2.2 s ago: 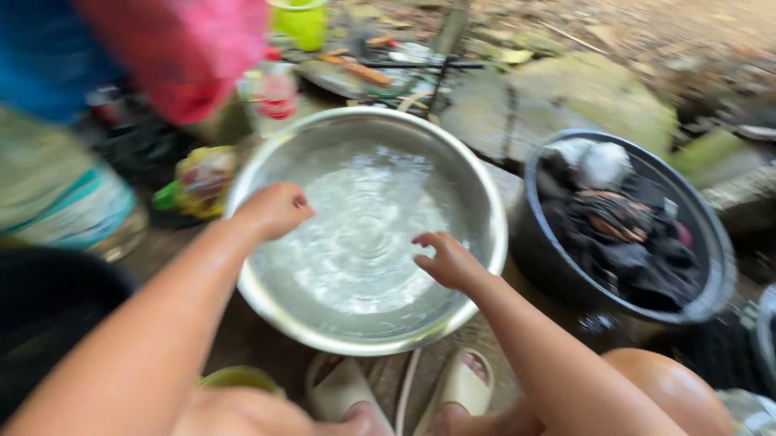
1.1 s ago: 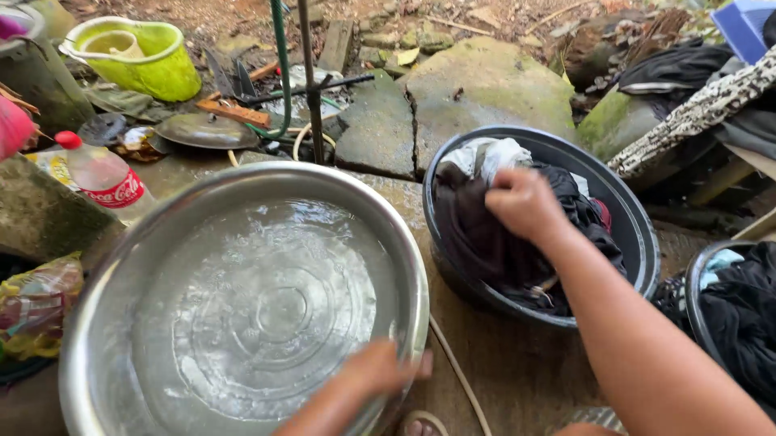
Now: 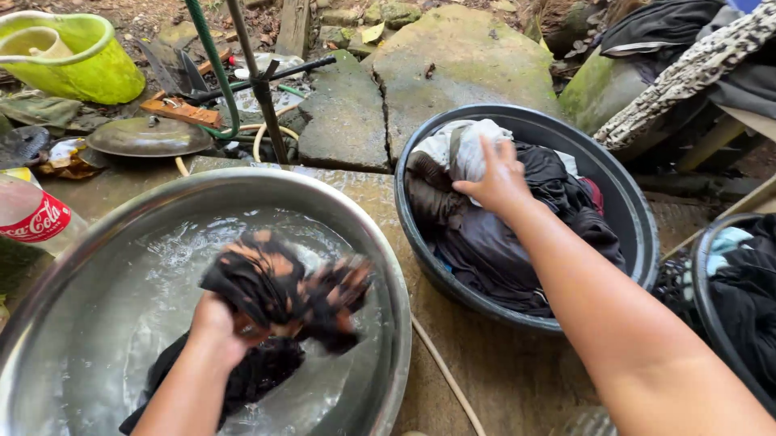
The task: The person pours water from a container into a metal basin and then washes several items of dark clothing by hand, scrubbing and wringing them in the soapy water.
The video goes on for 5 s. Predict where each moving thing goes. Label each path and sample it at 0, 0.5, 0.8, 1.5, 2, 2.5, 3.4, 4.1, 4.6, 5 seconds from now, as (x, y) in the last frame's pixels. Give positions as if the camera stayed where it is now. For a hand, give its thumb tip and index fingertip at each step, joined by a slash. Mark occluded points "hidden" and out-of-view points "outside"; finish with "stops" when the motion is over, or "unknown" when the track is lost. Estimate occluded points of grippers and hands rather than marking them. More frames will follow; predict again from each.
black and orange patterned garment: (285, 288) (167, 398) stops
white and gray garment: (475, 151) (365, 199) (252, 357) (240, 386) stops
gray-purple garment: (491, 248) (491, 248) (478, 238) (242, 328) (287, 341) (289, 342) (295, 347) stops
navy purple garment: hidden hidden hidden (499, 240) (503, 243) (300, 350) (186, 354) stops
black shorts with blue striped waistband: (543, 172) (543, 172) (543, 172) (543, 172) (506, 177) (235, 312) hidden hidden hidden hidden
olive green garment: (430, 194) (430, 194) (430, 194) (430, 194) (430, 194) (430, 194) (214, 272) (218, 315) stops
clear ribbed plastic water jug: (590, 423) (590, 423) (590, 423) (590, 423) (590, 423) (590, 423) (590, 423) (590, 423) outside (593, 422)
left hand: (230, 262)/(266, 261) (259, 230)/(278, 232) (178, 284)/(189, 294) (216, 295)/(181, 281) (281, 331)/(262, 309) (222, 267)/(193, 225) (177, 292)/(173, 278) (555, 382)/(524, 332) outside/(652, 401) (528, 373)/(493, 322)
right hand: (449, 190)/(476, 136) (404, 237)/(421, 197) (474, 262)/(480, 207) (451, 200)/(473, 141) (510, 206)/(507, 192) (367, 224)/(357, 188) (343, 257)/(340, 193) outside outside/(730, 362) (744, 425)/(713, 429)

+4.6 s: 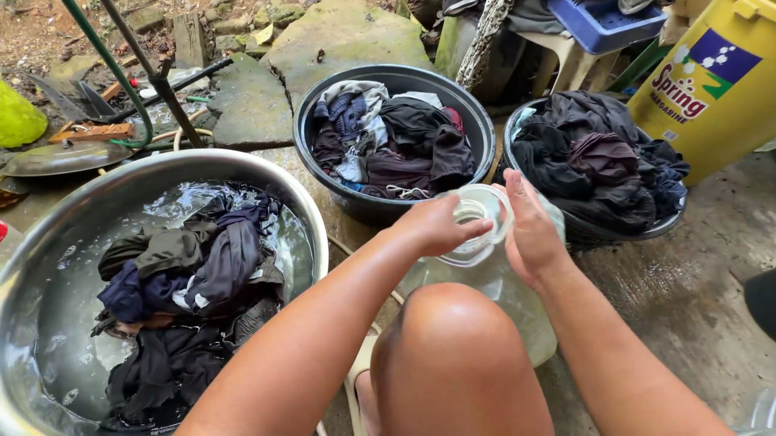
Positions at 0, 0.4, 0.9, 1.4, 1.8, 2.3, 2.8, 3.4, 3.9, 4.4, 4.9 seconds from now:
clear ribbed plastic water jug: (497, 272) (456, 253) (441, 276) (435, 233) (419, 227) (420, 224) (413, 218) (409, 220) (431, 237) (475, 240) (588, 269)
left hand: (492, 228)/(469, 212) (393, 223)/(374, 205) (327, 249)/(335, 250) (313, 264)/(312, 264) (308, 263)/(309, 269) (307, 264)/(308, 273) (306, 265)/(306, 276) (304, 265)/(309, 276) (299, 250)/(323, 252) (419, 175)/(402, 203) (353, 229)/(342, 237)
right hand: (526, 180)/(506, 173) (556, 231)/(550, 247) (531, 259)/(529, 268) (509, 187)/(520, 184) (466, 172)/(485, 160) (461, 172)/(485, 160) (442, 169)/(472, 147) (436, 173)/(463, 150) (508, 205)/(514, 199) (564, 281)/(550, 285) (523, 276)/(525, 280)

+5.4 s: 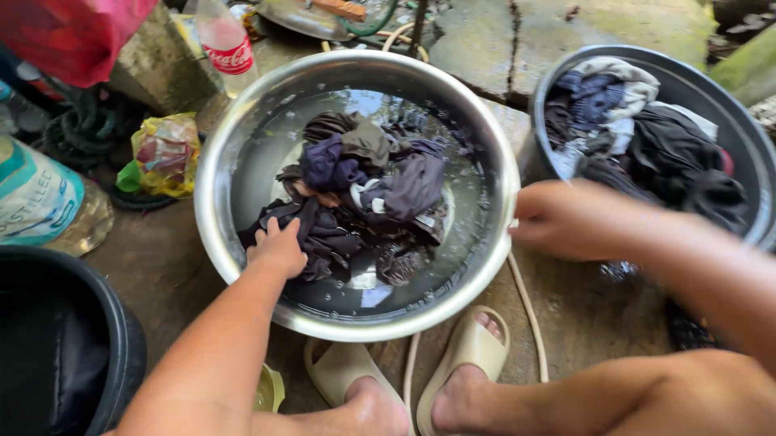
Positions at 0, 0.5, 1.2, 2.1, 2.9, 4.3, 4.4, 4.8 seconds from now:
black garment: (309, 240) (337, 235) (352, 266) (364, 228) (358, 140) (437, 133) (460, 103) (422, 172)
left hand: (311, 257)/(299, 223) (352, 286)/(338, 267) (343, 257)/(324, 260) (387, 253)/(373, 246) (253, 158)/(270, 137) (419, 228)/(351, 115) (422, 193)/(369, 116) (380, 142)/(407, 129)
right hand: (505, 244)/(508, 230) (353, 267)/(375, 232) (380, 283)/(392, 263) (412, 224)/(412, 206) (530, 92)/(508, 62) (465, 76)/(481, 34) (512, 63)/(514, 22) (498, 173)/(439, 174)

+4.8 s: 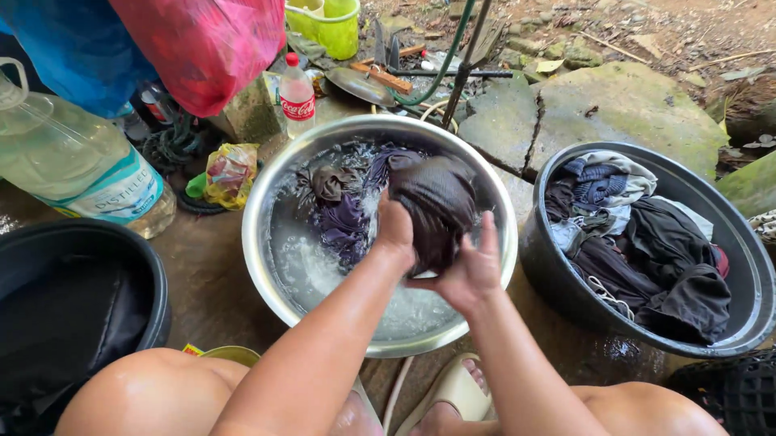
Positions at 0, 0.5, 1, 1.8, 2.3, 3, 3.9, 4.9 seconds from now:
black garment: (433, 208) (455, 223) (415, 240) (60, 294) stops
navy purple garment: (343, 224) (343, 224) (343, 224) (343, 224) (343, 224) (370, 274) (366, 245) (388, 273)
left hand: (402, 179)/(426, 173) (408, 241)/(411, 196) (404, 205)/(418, 216) outside (351, 260)/(349, 219) (362, 310)/(354, 301) (330, 270)/(323, 257) (358, 295)/(349, 281)
right hand: (496, 220)/(448, 214) (503, 203)/(465, 192) (443, 212)/(442, 219) (342, 263)/(350, 247) (392, 286)/(402, 263) (434, 298)/(434, 293) (429, 283)/(406, 256) (398, 289)/(401, 262)

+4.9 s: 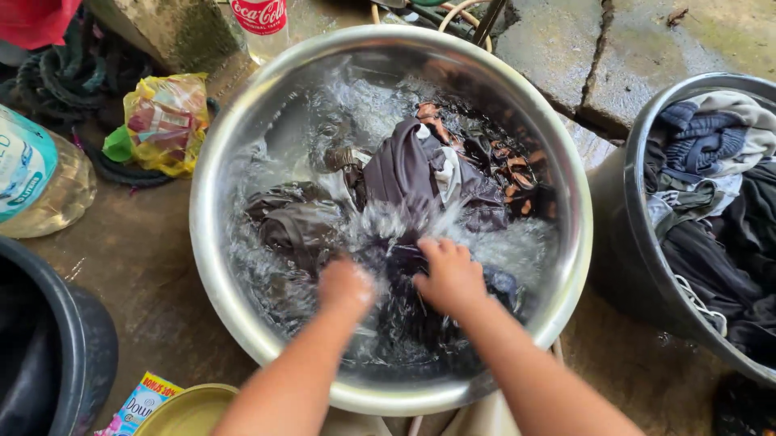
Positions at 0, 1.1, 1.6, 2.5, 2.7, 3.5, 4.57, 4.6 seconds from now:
navy purple garment: (406, 279) (407, 207) (424, 229) (436, 269) (411, 289) outside outside outside
black shorts with blue striped waistband: (491, 291) (491, 291) (491, 291) (491, 291) (491, 291) (424, 305) (425, 226) (426, 216)
left hand: (364, 291)/(352, 270) (370, 272)/(314, 164) (367, 217)/(370, 195) (422, 227)/(428, 219) (405, 247)/(433, 263) outside (347, 166)/(337, 159) (341, 143)/(331, 135)
right hand: (416, 294)/(420, 255) (461, 221)/(452, 122) (537, 283)/(526, 220) (477, 249)/(470, 247) (417, 293)/(419, 290) (444, 282)/(456, 251) (527, 210)/(556, 203) (540, 199)/(567, 187)

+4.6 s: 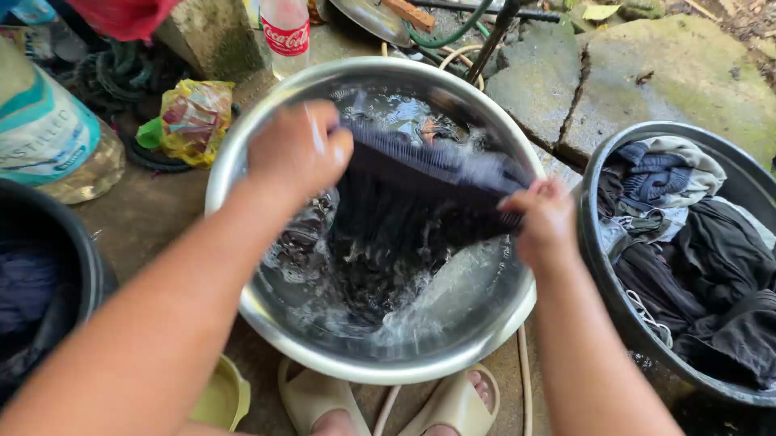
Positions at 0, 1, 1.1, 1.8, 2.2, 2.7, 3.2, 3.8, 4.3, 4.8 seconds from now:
black shorts with blue striped waistband: (406, 206) (413, 246) (415, 243) (428, 284) (629, 158) (419, 234) (487, 233) (411, 270) (397, 262) (21, 140)
left hand: (341, 138)/(333, 133) (385, 308)/(382, 274) (382, 310)/(383, 291) (507, 228)/(465, 130) (451, 226)/(449, 179) (385, 178)/(425, 172) (435, 249)/(438, 186) (374, 229)/(383, 225) (366, 217)/(398, 229) outside
right hand: (507, 205)/(530, 196) (421, 317)/(411, 271) (420, 327)/(409, 283) (459, 202)/(471, 172) (746, 139)/(705, 108) (490, 248)/(414, 237) (569, 223)/(509, 186) (451, 247)/(437, 230) (409, 230)/(407, 227) (338, 209)/(340, 188)

